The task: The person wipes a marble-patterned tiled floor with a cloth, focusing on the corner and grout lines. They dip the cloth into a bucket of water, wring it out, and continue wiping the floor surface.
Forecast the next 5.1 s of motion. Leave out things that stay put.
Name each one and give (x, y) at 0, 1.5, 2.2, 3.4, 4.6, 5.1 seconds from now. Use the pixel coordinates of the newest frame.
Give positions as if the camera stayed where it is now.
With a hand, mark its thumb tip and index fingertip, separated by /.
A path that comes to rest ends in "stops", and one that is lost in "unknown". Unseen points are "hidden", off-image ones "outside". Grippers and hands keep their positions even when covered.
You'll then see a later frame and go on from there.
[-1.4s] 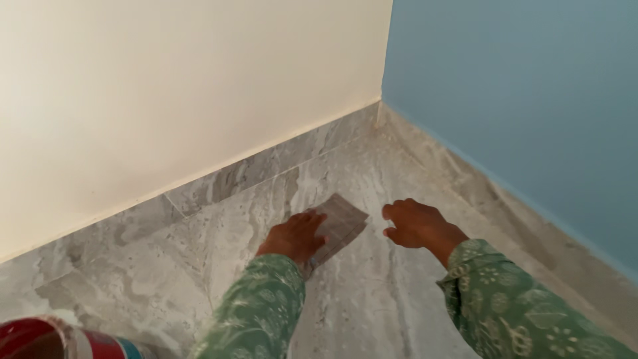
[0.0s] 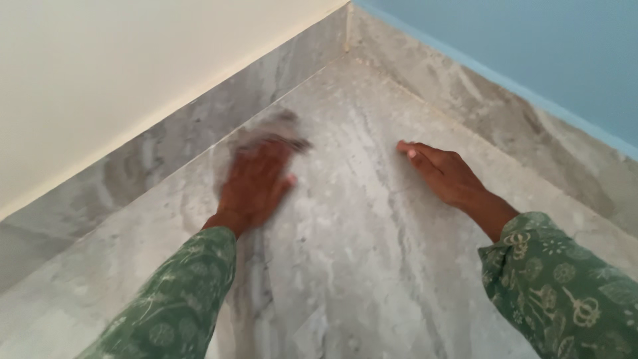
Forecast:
grey-brown cloth: (263, 152) (369, 86) (389, 159) (225, 164) (396, 166) (443, 224)
left hand: (296, 177)/(290, 144) (400, 114)/(395, 99) (445, 179)/(425, 145) (268, 184)/(256, 151) (474, 192)/(444, 152) (437, 285)/(461, 251)
right hand: (414, 150)/(403, 147) (461, 147)/(472, 117) (431, 141)/(438, 132) (448, 179)/(432, 141) (492, 156)/(478, 143) (499, 154)/(487, 146)

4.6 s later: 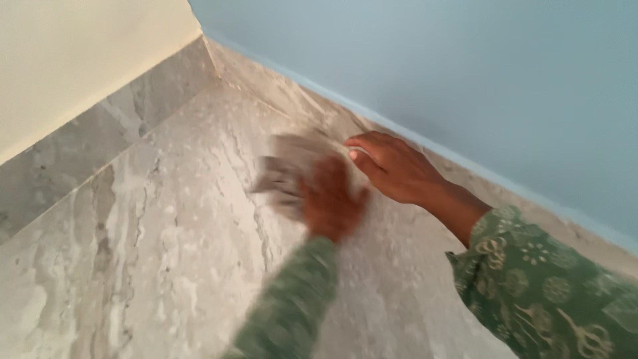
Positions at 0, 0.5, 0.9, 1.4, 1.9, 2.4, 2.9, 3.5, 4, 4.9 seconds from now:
grey-brown cloth: (297, 176) (341, 221) (323, 185) (285, 220) (273, 276) (165, 201) (236, 216) (240, 218) (166, 240) (167, 248)
left hand: (367, 187)/(338, 156) (343, 279)/(360, 242) (388, 211)/(366, 183) (303, 273)/(307, 233) (348, 317)/(327, 272) (213, 216)/(199, 186) (304, 235)/(286, 199) (300, 238)/(274, 207) (202, 272)/(193, 236) (204, 283)/(192, 253)
right hand: (354, 153)/(350, 144) (361, 150)/(360, 145) (351, 144)/(353, 149) (334, 166)/(359, 184) (261, 203)/(274, 210) (307, 235)/(282, 195) (322, 243)/(287, 190) (310, 231)/(309, 203) (361, 259)/(337, 223) (399, 255)/(359, 236)

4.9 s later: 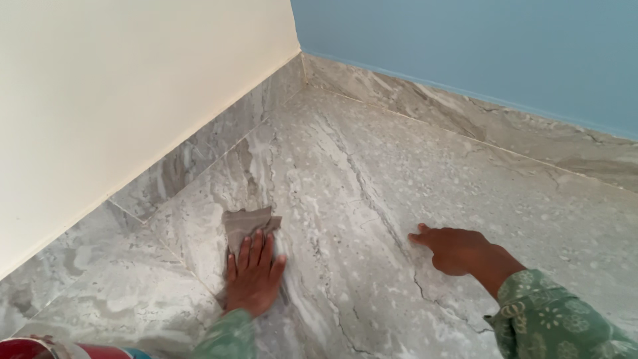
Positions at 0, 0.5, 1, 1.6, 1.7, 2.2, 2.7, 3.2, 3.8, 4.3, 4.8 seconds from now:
grey-brown cloth: (249, 231) (398, 248) (479, 204) (480, 180) (472, 174) (624, 187) (550, 192) outside outside outside (624, 176)
left hand: (278, 264)/(267, 239) (407, 239)/(406, 226) (415, 209)/(404, 197) (446, 199)/(437, 178) (446, 199)/(438, 179) (449, 190)/(439, 172) (535, 195)/(518, 180) (602, 195)/(585, 179) (571, 196)/(562, 193) (573, 189)/(559, 192) (612, 185)/(588, 170)
right hand: (455, 254)/(414, 236) (422, 227)/(424, 202) (472, 224)/(478, 194) (450, 195)/(459, 175) (448, 183)/(456, 162) (586, 190)/(607, 173) (528, 218)/(534, 190) outside outside outside (610, 207)/(611, 181)

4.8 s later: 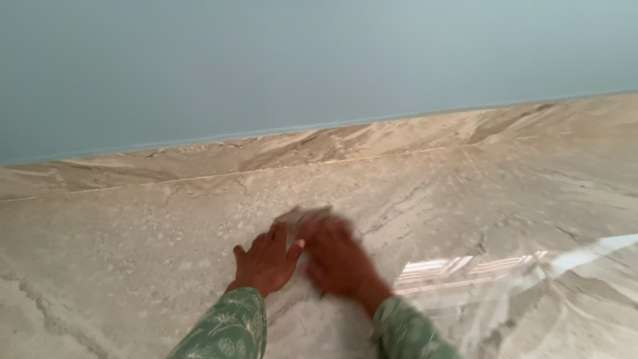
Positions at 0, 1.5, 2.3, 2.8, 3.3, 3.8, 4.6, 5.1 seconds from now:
grey-brown cloth: (311, 225) (294, 238) (335, 235) (339, 260) (466, 236) (399, 237) (492, 259) (531, 265)
left hand: (298, 245)/(285, 226) (183, 310)/(198, 283) (223, 283)/(237, 259) (302, 279)/(308, 252) (310, 271)/(332, 247) (353, 255)/(367, 242) (354, 255)/(382, 236) (355, 262)/(368, 243)
right hand: (309, 268)/(304, 234) (274, 270)/(283, 232) (333, 276)/(335, 241) (323, 296)/(333, 263) (441, 264)/(458, 233) (387, 277)/(390, 242) (472, 310)/(482, 271) (469, 278)/(518, 254)

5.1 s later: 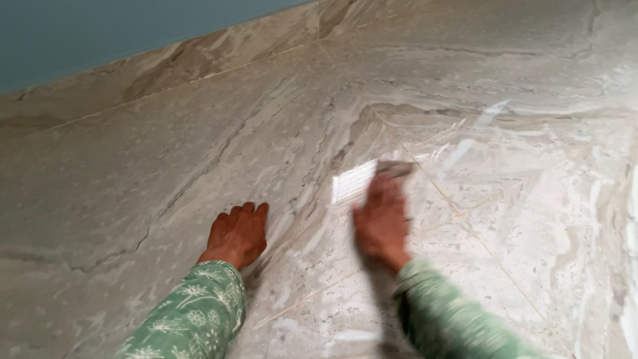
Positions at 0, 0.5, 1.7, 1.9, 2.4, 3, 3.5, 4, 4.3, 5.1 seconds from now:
grey-brown cloth: (391, 177) (273, 257) (286, 248) (373, 237) (138, 294) outside outside outside outside outside
left hand: (253, 231)/(263, 211) (272, 262)/(255, 232) (268, 273)/(242, 249) (306, 264)/(287, 234) (147, 347)/(121, 317) (342, 312)/(308, 281) outside (276, 355)/(241, 317) outside outside
right hand: (352, 206)/(381, 173) (283, 201)/(283, 183) (273, 191)/(292, 205) (275, 200)/(306, 224) (204, 241)/(240, 249) (148, 303)/(199, 294) (148, 342)/(198, 324) (92, 352)/(142, 325) (114, 349)/(153, 324) outside/(133, 347)

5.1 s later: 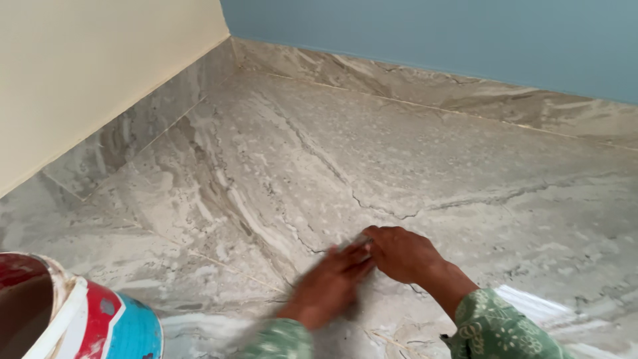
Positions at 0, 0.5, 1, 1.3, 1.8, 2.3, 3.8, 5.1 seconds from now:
grey-brown cloth: (351, 261) (246, 199) (406, 249) (326, 230) (426, 238) (332, 210) outside (562, 318)
left hand: (349, 298)/(376, 259) (273, 219)/(261, 192) (405, 295)/(416, 264) (326, 261)/(327, 231) (455, 282)/(444, 245) (343, 240)/(334, 210) (422, 263)/(421, 234) (492, 301)/(488, 267)
right hand: (371, 246)/(373, 234) (391, 242)/(376, 228) (432, 241)/(424, 231) (452, 247)/(435, 231) (446, 248)/(438, 233) (441, 247)/(433, 232) outside (509, 323)/(531, 290)

